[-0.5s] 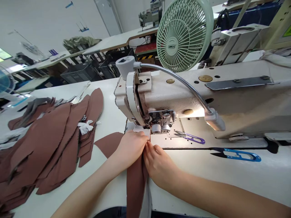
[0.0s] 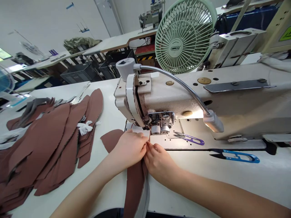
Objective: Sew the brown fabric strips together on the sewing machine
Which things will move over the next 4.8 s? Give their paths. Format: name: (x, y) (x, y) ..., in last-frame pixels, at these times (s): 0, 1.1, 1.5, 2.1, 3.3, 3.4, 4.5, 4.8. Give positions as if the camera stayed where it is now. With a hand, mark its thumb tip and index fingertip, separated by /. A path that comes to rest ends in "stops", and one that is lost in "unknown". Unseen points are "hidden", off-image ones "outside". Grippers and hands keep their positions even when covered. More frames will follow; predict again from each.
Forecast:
brown fabric strips with gray lining: (135, 174) (129, 175) (135, 170) (138, 163) (141, 156) (141, 156) (122, 105) (123, 106)
left hand: (142, 142)/(143, 147) (142, 142)/(143, 146) (140, 143)/(143, 145) (138, 144)/(145, 143) (141, 139)/(142, 143) (141, 140)/(142, 144) (143, 138)/(142, 141) (142, 135)/(141, 139)
right hand: (146, 157)/(144, 151) (146, 161)/(143, 154) (149, 164)/(147, 165) (148, 160)/(144, 153) (148, 160)/(141, 147) (148, 158)/(142, 147) (146, 154)/(141, 147) (146, 151)/(141, 144)

